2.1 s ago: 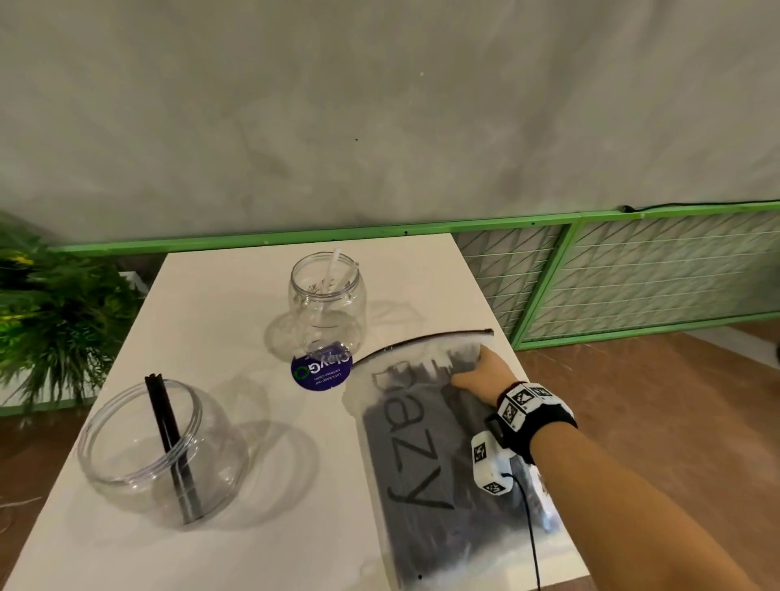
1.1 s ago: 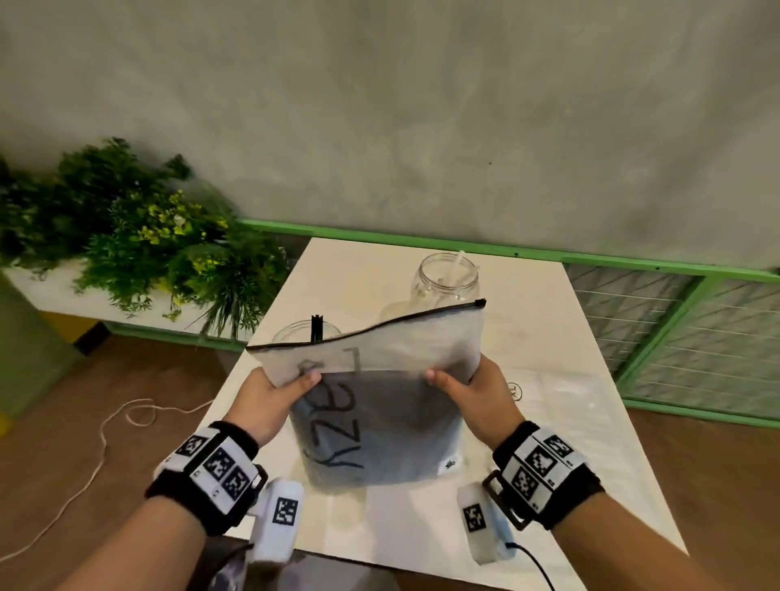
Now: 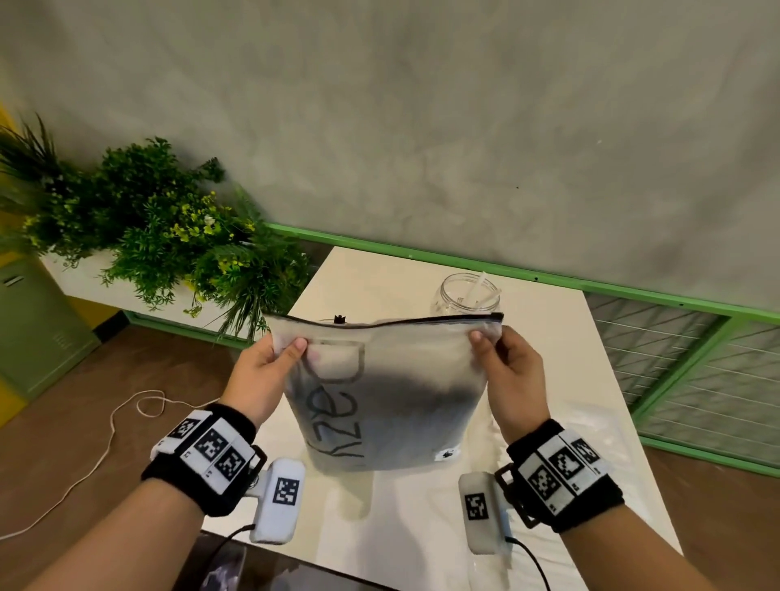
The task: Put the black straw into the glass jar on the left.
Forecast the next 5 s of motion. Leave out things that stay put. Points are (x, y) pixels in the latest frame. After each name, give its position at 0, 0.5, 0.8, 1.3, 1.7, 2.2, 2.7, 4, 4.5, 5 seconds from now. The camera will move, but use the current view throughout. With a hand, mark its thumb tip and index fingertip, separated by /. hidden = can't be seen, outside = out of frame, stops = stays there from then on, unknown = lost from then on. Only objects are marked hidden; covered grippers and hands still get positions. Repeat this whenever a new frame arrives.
translucent zip bag: (385, 392) (380, 400) (406, 403) (428, 417) (393, 399) (389, 397) (407, 409) (381, 410) (387, 432) (398, 440)
bundle of black straws: (388, 412) (384, 421) (410, 410) (434, 423) (394, 427) (391, 426) (415, 432) (387, 432) (370, 391) (383, 403)
left hand: (297, 342)/(308, 342) (296, 348)/(292, 326) (388, 324)/(389, 289) (472, 331)/(470, 329) (311, 316)/(309, 313) (318, 333)/(311, 293) (394, 352)/(368, 358) (369, 351)/(349, 308) (381, 407)/(354, 320) (384, 427)/(364, 333)
right hand: (474, 336)/(468, 338) (481, 330)/(476, 324) (472, 332)/(472, 332) (473, 336)/(474, 341) (505, 329)/(515, 335) (491, 326)/(501, 330) (487, 330)/(489, 332) (431, 345)/(416, 347) (436, 397)/(410, 385) (456, 401)/(417, 379)

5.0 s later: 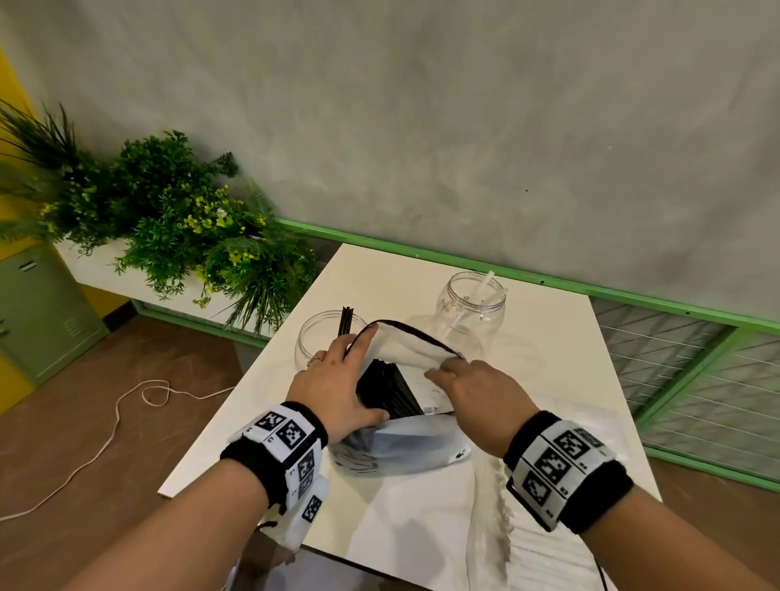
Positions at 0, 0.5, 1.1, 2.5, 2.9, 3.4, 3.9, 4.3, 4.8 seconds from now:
translucent zip bag: (402, 426) (407, 428) (404, 435) (390, 436) (390, 435) (386, 450) (395, 454) (392, 440) (407, 449)
bundle of black straws: (389, 390) (393, 391) (393, 396) (412, 389) (409, 385) (405, 397) (406, 396) (392, 385) (388, 383)
left hand: (389, 413)/(373, 321) (395, 401)/(371, 323) (381, 401)/(373, 341) (362, 379)/(362, 366) (345, 385)/(370, 368) (366, 380)/(369, 387) (393, 421)/(379, 364) (345, 402)/(357, 396) (378, 418)/(363, 408)
right hand: (460, 391)/(423, 368) (472, 404)/(458, 415) (447, 391)/(432, 398) (440, 406)/(448, 400) (424, 416)/(422, 346) (392, 436)/(386, 356) (391, 411)/(397, 385) (412, 397)/(406, 362) (388, 388)/(392, 367)

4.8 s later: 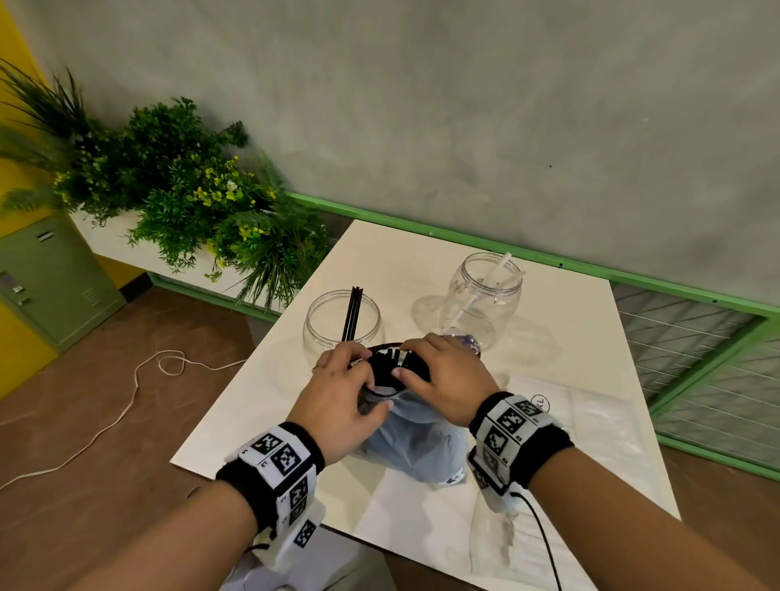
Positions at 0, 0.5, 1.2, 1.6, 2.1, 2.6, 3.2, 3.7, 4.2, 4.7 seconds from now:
translucent zip bag: (414, 435) (402, 421) (407, 423) (397, 431) (394, 432) (391, 437) (405, 439) (382, 429) (383, 433) (387, 442)
bundle of black straws: (396, 368) (390, 363) (404, 365) (395, 371) (376, 370) (384, 380) (388, 372) (403, 357) (395, 362) (396, 377)
left hand: (385, 403)/(370, 392) (352, 384)/(353, 368) (360, 379)/(371, 372) (375, 379)/(353, 402) (360, 373)/(355, 354) (332, 373)/(356, 348) (359, 395)/(367, 378) (370, 397)/(374, 369) (391, 395)/(373, 372) (357, 405)/(369, 372)
right hand: (396, 373)/(401, 351) (393, 364)/(409, 355) (423, 356)/(423, 338) (413, 373)/(423, 360) (378, 380)/(376, 348) (376, 380)/(380, 363) (399, 376)/(399, 349) (378, 455)/(393, 389) (416, 443)/(415, 432) (416, 429)/(413, 423)

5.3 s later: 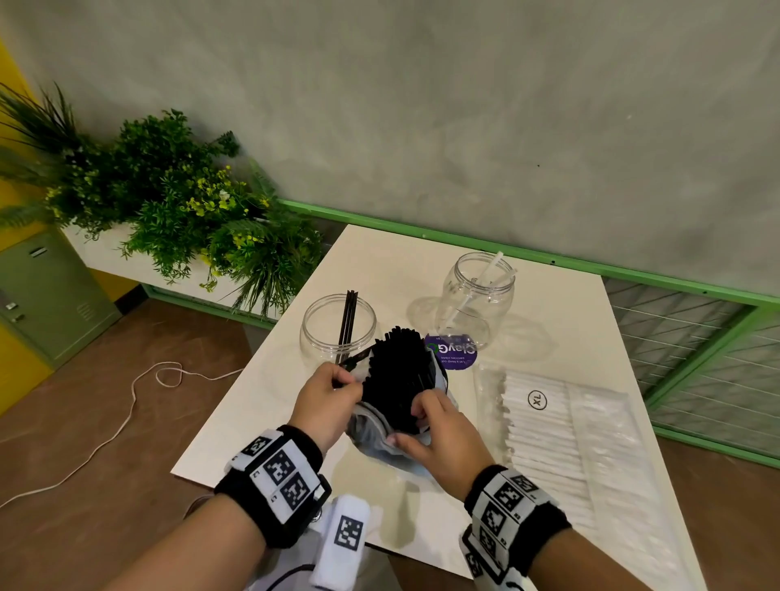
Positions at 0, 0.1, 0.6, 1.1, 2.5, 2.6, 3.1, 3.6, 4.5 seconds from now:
translucent zip bag: (380, 436) (379, 436) (384, 440) (397, 436) (401, 430) (398, 429) (403, 444) (409, 435) (396, 417)
bundle of black straws: (397, 374) (397, 375) (395, 371) (397, 369) (411, 369) (409, 368) (394, 378) (411, 376) (413, 367)
left hand: (360, 386)/(352, 385) (351, 388)/(352, 382) (396, 411)/(375, 354) (378, 408)/(359, 347) (351, 388)/(365, 354) (338, 384)/(351, 352) (389, 409)/(343, 333) (376, 371)/(364, 368) (407, 423)/(400, 362)
right hand: (392, 436)/(413, 420) (394, 437)/(408, 426) (391, 443)/(395, 405) (419, 399)/(427, 384) (431, 393)/(437, 362) (431, 386)/(443, 368) (415, 388)/(426, 377) (442, 389)/(448, 391) (406, 437)/(420, 433)

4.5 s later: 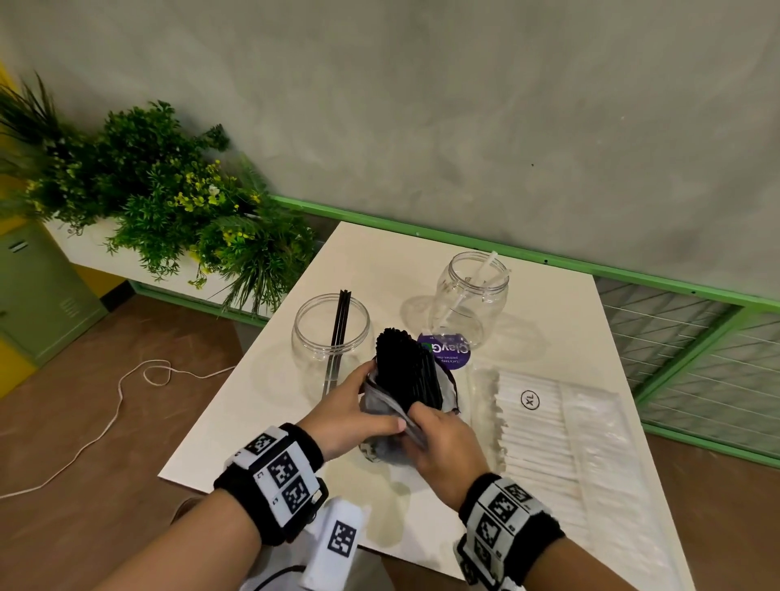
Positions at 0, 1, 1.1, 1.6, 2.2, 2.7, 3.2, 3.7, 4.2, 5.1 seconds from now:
translucent zip bag: (390, 420) (383, 439) (383, 442) (380, 446) (392, 448) (409, 450) (389, 440) (386, 436) stops
left hand: (401, 427)/(394, 364) (395, 423)/(384, 352) (401, 414)/(384, 353) (362, 411)/(382, 356) (352, 415)/(373, 359) (356, 424)/(386, 373) (369, 419)/(389, 361) (362, 424)/(386, 371) (384, 428)/(399, 368) (376, 426)/(402, 370)
right hand: (400, 439)/(415, 436) (385, 443)/(390, 410) (385, 442)/(391, 417) (378, 440)/(383, 408) (408, 408)/(416, 385) (411, 366)/(414, 352) (380, 474)/(389, 427) (399, 461)/(404, 447) (391, 416)/(402, 402) (398, 460)/(400, 443)

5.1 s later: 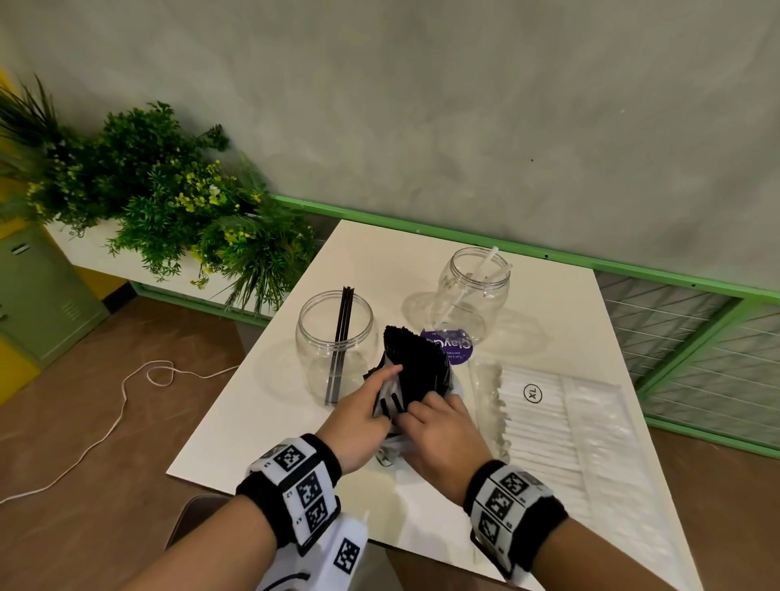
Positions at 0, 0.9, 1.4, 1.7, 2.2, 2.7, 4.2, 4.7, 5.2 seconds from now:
translucent zip bag: (391, 426) (395, 439) (394, 431) (402, 430) (430, 436) (434, 449) (407, 456) (415, 466) (431, 476)
bundle of black straws: (417, 364) (401, 381) (404, 376) (416, 373) (437, 373) (446, 384) (428, 402) (450, 406) (466, 402)
left hand: (381, 420)/(406, 365) (384, 437)/(401, 422) (392, 439)/(418, 407) (390, 425)/(413, 397) (398, 437)/(411, 380) (397, 450)/(422, 385) (383, 422)/(389, 364) (415, 419)/(406, 395) (461, 458)/(452, 412)
right hand: (404, 453)/(405, 437) (424, 436)/(420, 418) (406, 438)/(417, 421) (420, 433)/(426, 427) (475, 380)/(496, 348) (466, 425)/(497, 360) (420, 470)/(452, 401) (421, 470)/(468, 401) (446, 448)/(468, 402)

